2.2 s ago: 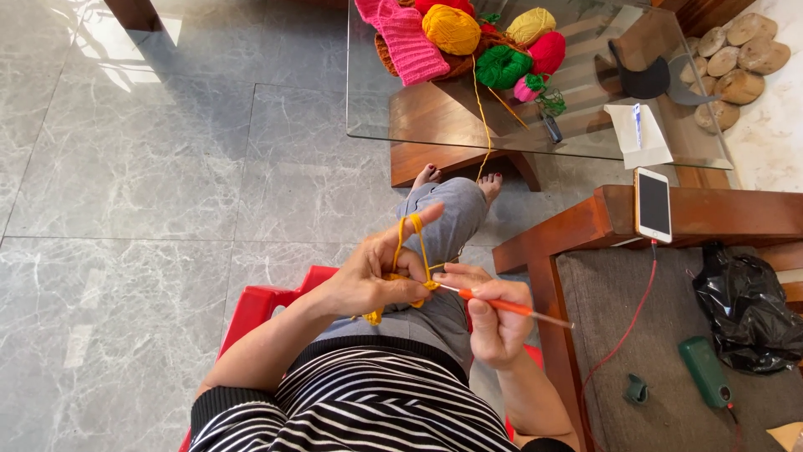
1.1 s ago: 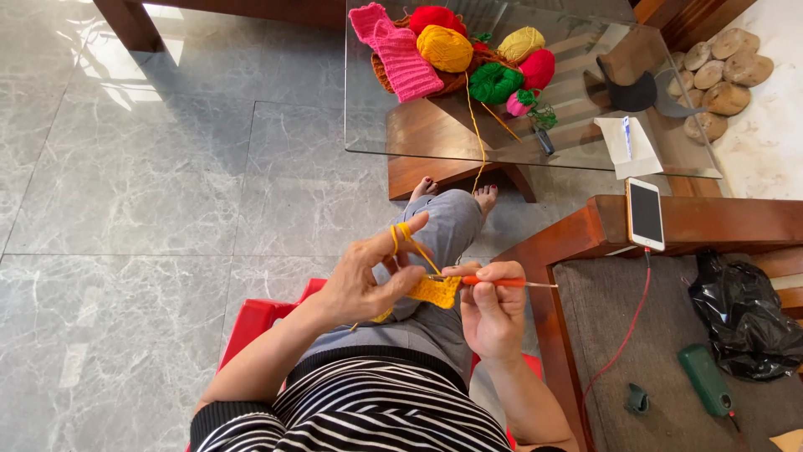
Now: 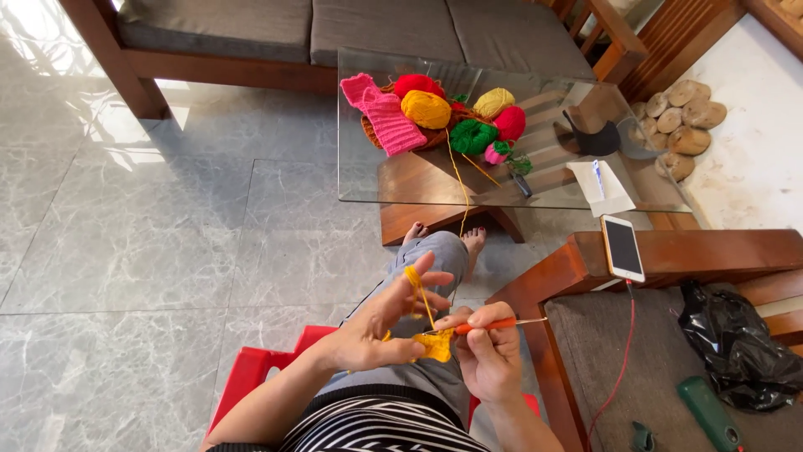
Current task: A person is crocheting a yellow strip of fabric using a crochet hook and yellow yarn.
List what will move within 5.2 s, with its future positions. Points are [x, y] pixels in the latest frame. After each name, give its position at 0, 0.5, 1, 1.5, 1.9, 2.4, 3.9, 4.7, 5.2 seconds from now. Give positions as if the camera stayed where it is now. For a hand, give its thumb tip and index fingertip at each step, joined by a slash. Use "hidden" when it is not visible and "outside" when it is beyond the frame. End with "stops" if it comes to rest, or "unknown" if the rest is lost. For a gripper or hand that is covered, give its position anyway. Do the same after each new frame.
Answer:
orange-handled crochet hook: [486, 326] [475, 341] [463, 342] [459, 358] [479, 367] [476, 378] [484, 316] [484, 328] [485, 323]
yellow crocheted strip: [427, 345] [410, 334] [400, 328] [394, 342] [390, 339] [391, 345] [425, 333] [414, 332] [409, 336]
left hand: [422, 348]/[430, 257] [432, 342]/[421, 255] [430, 333]/[401, 258] [432, 350]/[419, 261] [419, 330]/[418, 263] [426, 340]/[428, 276] [440, 341]/[441, 284] [432, 346]/[436, 301] [422, 346]/[425, 335]
right hand: [477, 331]/[474, 326] [457, 340]/[459, 335] [443, 339]/[445, 334] [438, 353]/[438, 352] [462, 359]/[457, 356] [463, 369]/[459, 366] [474, 320]/[475, 315] [476, 333]/[477, 330] [473, 329]/[470, 323]

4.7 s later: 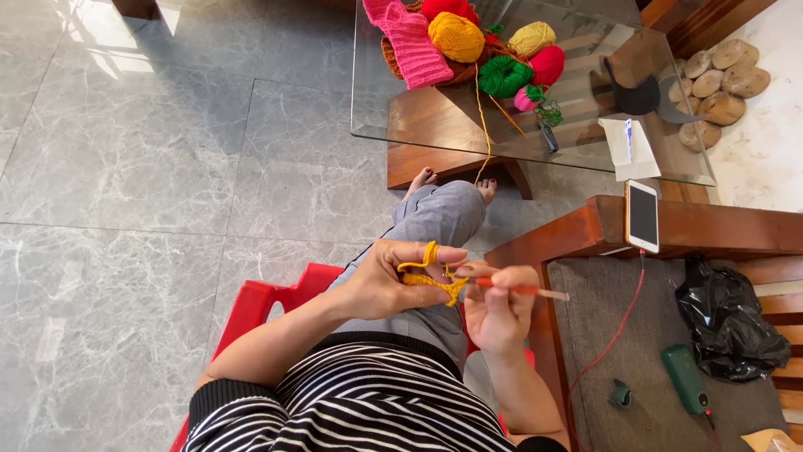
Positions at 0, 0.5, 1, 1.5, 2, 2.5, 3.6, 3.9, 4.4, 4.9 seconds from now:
orange-handled crochet hook: [506, 286] [509, 282] [481, 320] [515, 289] [512, 302] [464, 328] [514, 301] [496, 305] [520, 291] [513, 295]
yellow crocheted strip: [433, 284] [429, 288] [431, 287] [428, 284] [428, 283] [423, 281] [422, 289] [430, 289] [447, 293] [442, 303]
left hand: [451, 300]/[460, 254] [442, 299]/[446, 288] [452, 295]/[460, 267] [449, 293]/[452, 271] [446, 292]/[451, 278] [451, 286]/[429, 273] [445, 307]/[437, 261] [455, 303]/[454, 237] [403, 241]/[424, 263] [402, 239]/[391, 279]
right hand: [496, 290]/[497, 287] [495, 286]/[492, 280] [453, 300]/[457, 295] [500, 293]/[497, 287] [484, 300]/[484, 296] [449, 305]/[453, 299] [502, 304]/[503, 297] [478, 301]/[482, 296] [511, 296]/[512, 291] [503, 301]/[505, 296]

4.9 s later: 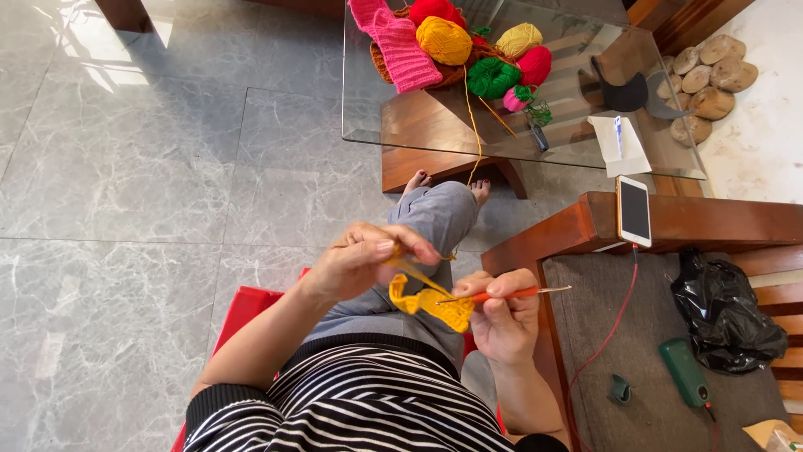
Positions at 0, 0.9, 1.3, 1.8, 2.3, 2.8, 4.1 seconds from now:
orange-handled crochet hook: [504, 295] [475, 343] [468, 327] [508, 325] [507, 303] [510, 308] [499, 295]
yellow crocheted strip: [434, 305] [409, 301] [402, 309] [400, 306] [398, 308] [398, 308] [431, 301]
left hand: [392, 242]/[383, 282] [446, 298]/[417, 200] [434, 308]/[429, 205] [432, 306]/[440, 214] [432, 316]/[452, 229] [432, 316]/[453, 236] [415, 273]/[390, 284]
right hand: [494, 301]/[496, 296] [455, 326]/[459, 321] [469, 330]/[456, 332] [484, 320]/[486, 316] [496, 310]/[494, 302] [495, 311]/[496, 306] [490, 303]/[494, 298]

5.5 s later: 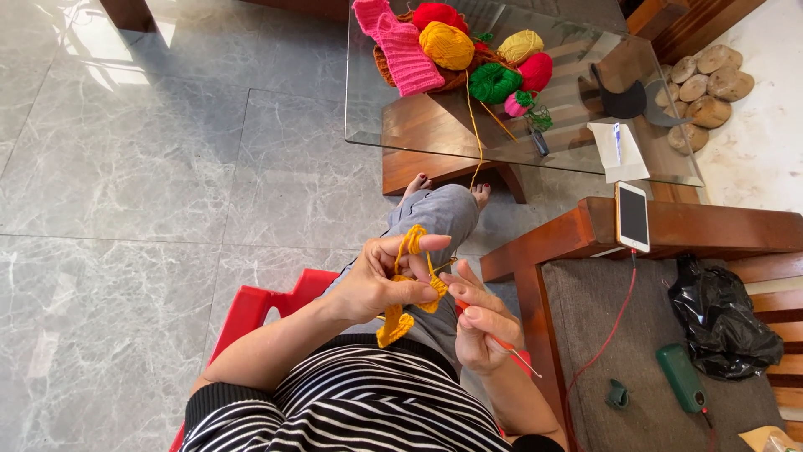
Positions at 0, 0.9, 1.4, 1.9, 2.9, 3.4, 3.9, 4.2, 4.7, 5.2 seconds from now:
orange-handled crochet hook: [489, 330] [504, 310] [493, 281] [510, 285] [481, 325] [505, 298] [469, 326] [460, 326] [505, 320] [483, 309]
yellow crocheted strip: [406, 308] [392, 316] [416, 296] [446, 297] [424, 301] [422, 290] [413, 275] [409, 298] [414, 287] [425, 293]
left hand: [439, 297]/[449, 242] [420, 316]/[445, 288] [443, 300]/[453, 263] [430, 273]/[418, 276] [442, 309]/[455, 226] [435, 308]/[449, 220] [431, 279]/[435, 228] [446, 308]/[443, 219] [432, 295]/[442, 221] [444, 310]/[452, 242]
right hand: [466, 321]/[465, 316] [488, 317]/[486, 312] [482, 284]/[484, 281] [508, 292]/[507, 284] [479, 330]/[480, 338] [486, 303]/[488, 299] [443, 314]/[446, 311] [440, 315]/[443, 323] [481, 313]/[482, 311] [463, 307]/[471, 300]

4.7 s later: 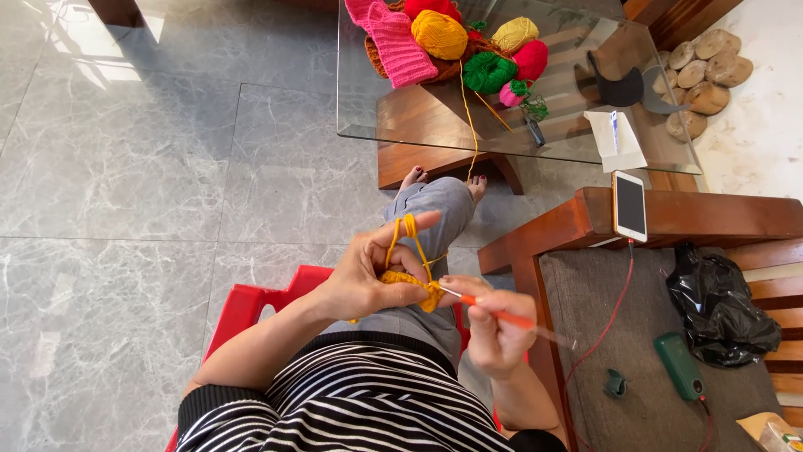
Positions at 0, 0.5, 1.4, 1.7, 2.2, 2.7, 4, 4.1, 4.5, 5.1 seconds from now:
orange-handled crochet hook: [502, 315] [479, 305] [452, 312] [461, 307] [500, 315] [496, 295] [496, 292] [500, 293] [493, 296] [492, 281]
yellow crocheted strip: [409, 284] [420, 290] [410, 282] [405, 291] [406, 292] [402, 301] [432, 300] [433, 308] [427, 308] [431, 290]
left hand: [427, 292]/[436, 216] [440, 307]/[447, 238] [440, 286]/[435, 225] [436, 305]/[434, 217] [429, 300]/[435, 210] [429, 306]/[447, 236] [443, 315]/[431, 203] [433, 294]/[434, 201] [418, 252]/[421, 196] [441, 306]/[430, 191]
right hand: [477, 309]/[479, 307] [460, 303]/[467, 296] [437, 293]/[433, 296] [448, 307]/[445, 310] [479, 309]/[477, 305] [488, 302]/[483, 297] [488, 297]/[485, 297] [495, 299]/[494, 299] [482, 305]/[479, 301] [483, 289]/[479, 284]

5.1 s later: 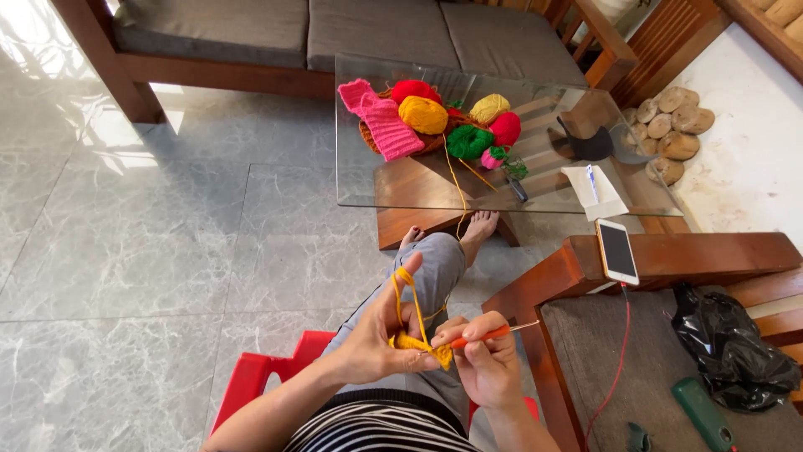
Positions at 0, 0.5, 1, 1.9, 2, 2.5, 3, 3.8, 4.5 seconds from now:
orange-handled crochet hook: [481, 336] [452, 310] [445, 300] [430, 363] [430, 380] [455, 383] [467, 388] [462, 384] [458, 364]
yellow crocheted strip: [424, 349] [400, 322] [382, 307] [389, 341] [389, 339] [387, 359] [380, 360] [361, 376] [399, 351]
left hand: [433, 364]/[417, 256] [414, 337]/[414, 260] [402, 301]/[397, 245] [412, 350]/[378, 254] [415, 348]/[376, 257] [412, 372]/[405, 267] [399, 372]/[415, 275] [378, 389]/[431, 325] [424, 373]/[419, 288]
right hand: [472, 344]/[469, 340] [447, 314]/[441, 310] [434, 306]/[435, 298] [410, 360]/[412, 356] [405, 359]/[404, 356] [437, 377]/[431, 370] [446, 385]/[447, 378] [446, 393]/[443, 388] [442, 361]/[442, 357]

